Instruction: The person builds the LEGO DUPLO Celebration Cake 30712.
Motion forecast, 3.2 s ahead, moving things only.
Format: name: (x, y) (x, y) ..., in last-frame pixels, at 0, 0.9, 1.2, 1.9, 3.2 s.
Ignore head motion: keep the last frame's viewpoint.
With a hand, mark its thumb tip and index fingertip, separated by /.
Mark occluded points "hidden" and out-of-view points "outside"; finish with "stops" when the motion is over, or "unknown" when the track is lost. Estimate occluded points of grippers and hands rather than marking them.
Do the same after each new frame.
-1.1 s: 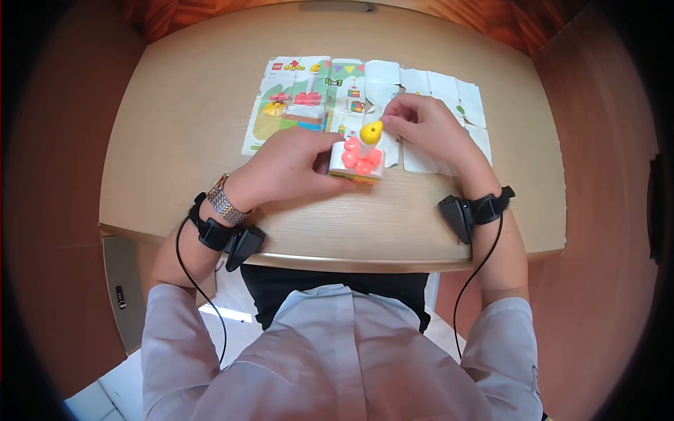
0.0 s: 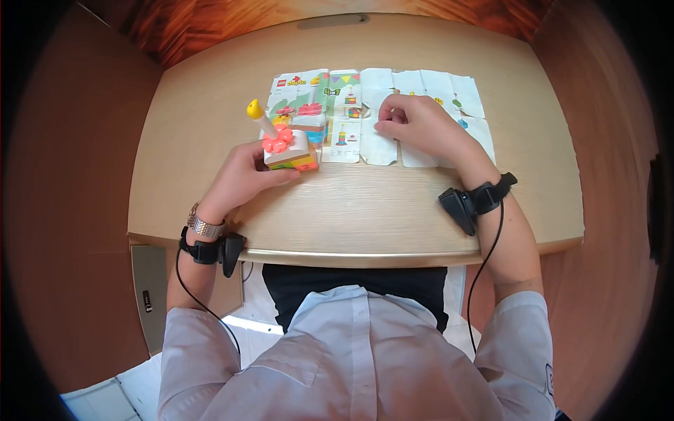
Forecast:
left hand: (295, 179)/(290, 158) (385, 246)/(366, 231) (382, 236)/(363, 228) stops
right hand: (379, 129)/(389, 125) (381, 130)/(389, 126) (381, 132)/(388, 127) (468, 236)/(468, 234) (465, 352)/(469, 333)

